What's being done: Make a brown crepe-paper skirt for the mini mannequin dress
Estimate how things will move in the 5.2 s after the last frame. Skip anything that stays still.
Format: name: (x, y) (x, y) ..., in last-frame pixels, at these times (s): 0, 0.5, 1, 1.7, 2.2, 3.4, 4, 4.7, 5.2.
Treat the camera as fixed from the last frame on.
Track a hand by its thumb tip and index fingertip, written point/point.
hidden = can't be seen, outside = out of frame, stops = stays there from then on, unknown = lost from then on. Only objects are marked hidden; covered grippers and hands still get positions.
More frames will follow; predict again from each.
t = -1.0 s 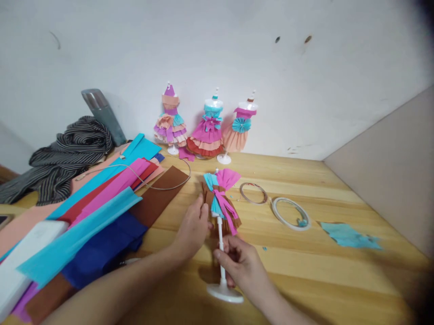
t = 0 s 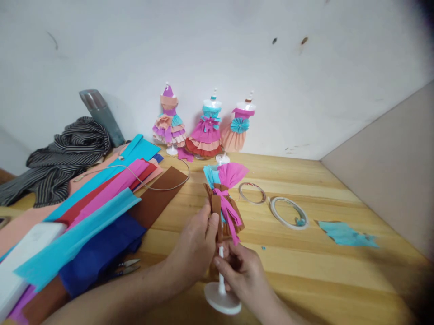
mini mannequin with blue and pink paper bodice: (221, 215) (221, 215) (220, 216) (218, 221) (219, 227) (224, 239) (231, 242) (228, 243) (227, 243)
pleated brown crepe-paper piece: (214, 208) (212, 204) (210, 205) (209, 209) (209, 213) (213, 225) (224, 241) (226, 249) (225, 248)
left hand: (218, 213)/(222, 218) (220, 213)/(217, 212) (223, 211)/(222, 207) (224, 215)/(222, 213) (227, 218)/(223, 220) (229, 231)/(227, 223) (225, 220)/(227, 225) (225, 226)/(232, 223) unknown
right hand: (211, 255)/(223, 264) (214, 257)/(227, 267) (213, 259)/(227, 269) (231, 242)/(244, 263) (227, 251)/(242, 276) unknown

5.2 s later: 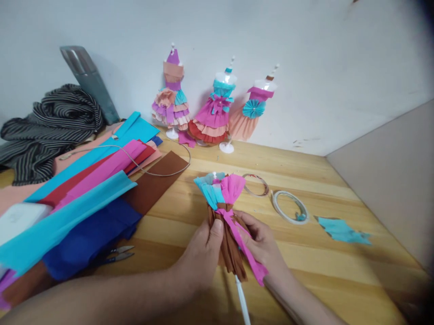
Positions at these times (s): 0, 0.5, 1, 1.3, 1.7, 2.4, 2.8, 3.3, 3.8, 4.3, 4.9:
pleated brown crepe-paper piece: (227, 242) (221, 239) (224, 245) (217, 228) (224, 230) (228, 229) (225, 226) (222, 225) (226, 229) (223, 225) (214, 223)

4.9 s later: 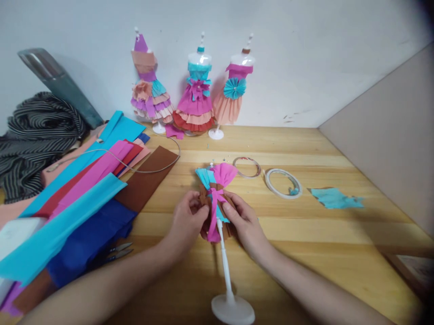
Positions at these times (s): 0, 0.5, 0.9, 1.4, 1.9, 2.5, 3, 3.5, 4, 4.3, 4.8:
pleated brown crepe-paper piece: (205, 211) (204, 214) (205, 213) (209, 213) (218, 210) (221, 210) (221, 210) (218, 211) (215, 206) (217, 210) (219, 213)
left hand: (212, 205)/(208, 202) (205, 206)/(204, 200) (206, 208)/(204, 201) (213, 203)/(206, 201) (216, 201)/(208, 195) (225, 201)/(213, 203) (220, 201)/(213, 206) (213, 205)/(209, 209) (218, 206)/(213, 211) (213, 203)/(209, 210) (215, 201)/(210, 210)
right hand: (222, 202)/(216, 192) (217, 206)/(210, 197) (225, 205)/(224, 195) (230, 206)/(226, 210) (236, 193)/(235, 184) (228, 204)/(227, 177) (228, 206)/(227, 175) (227, 205)/(226, 178) (222, 208)/(223, 181) (222, 207)/(221, 183) (223, 203)/(220, 188)

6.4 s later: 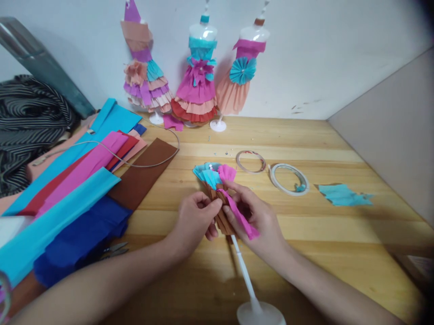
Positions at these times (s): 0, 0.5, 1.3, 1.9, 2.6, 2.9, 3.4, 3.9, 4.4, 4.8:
pleated brown crepe-paper piece: (220, 213) (220, 208) (221, 211) (219, 211) (219, 206) stops
left hand: (223, 200)/(213, 210) (225, 203)/(218, 211) (219, 202)/(214, 213) (217, 203)/(214, 211) (221, 202)/(216, 214) (225, 202)/(216, 212) (229, 205)/(219, 216) stops

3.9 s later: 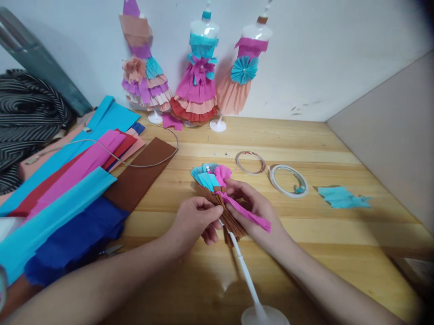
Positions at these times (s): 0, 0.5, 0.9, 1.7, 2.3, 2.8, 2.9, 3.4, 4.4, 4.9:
left hand: (225, 207)/(217, 216) (225, 207)/(218, 217) (225, 207)/(219, 218) (219, 216)/(213, 221) (219, 216)/(229, 207) (220, 217)/(229, 206) (220, 217)/(229, 207) (219, 216)/(228, 206) (218, 217)/(224, 204) (221, 213)/(229, 205)
right hand: (225, 201)/(223, 184) (222, 205)/(222, 186) (221, 205)/(222, 186) (221, 206)/(230, 199) (228, 203)/(228, 195) (237, 197)/(231, 192) (237, 200)/(230, 193) (231, 203)/(229, 180) (236, 202)/(231, 185) (241, 191)/(237, 188)

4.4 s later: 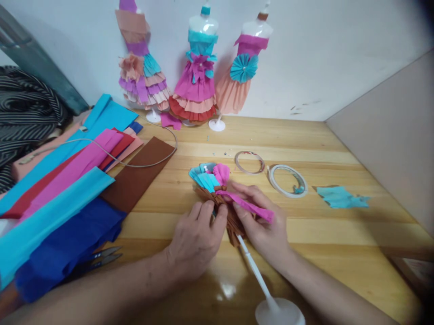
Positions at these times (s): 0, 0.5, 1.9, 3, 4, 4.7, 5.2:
mini mannequin with blue and pink paper bodice: (229, 218) (232, 218) (221, 200) (220, 211) (219, 215) stops
pleated brown crepe-paper piece: (220, 204) (223, 205) (190, 181) (226, 210) (237, 222) (238, 229) (235, 208)
left hand: (217, 219)/(223, 205) (221, 214)/(228, 205) (199, 168)/(196, 164) (218, 215)/(214, 176) (240, 235)/(243, 196) (238, 218)/(248, 230) (239, 205)/(236, 214)
right hand: (235, 203)/(231, 186) (241, 192)/(237, 189) (214, 218)/(215, 232) (222, 213)/(227, 221) (234, 226)/(249, 241) (241, 227)/(230, 195) (237, 215)/(226, 198)

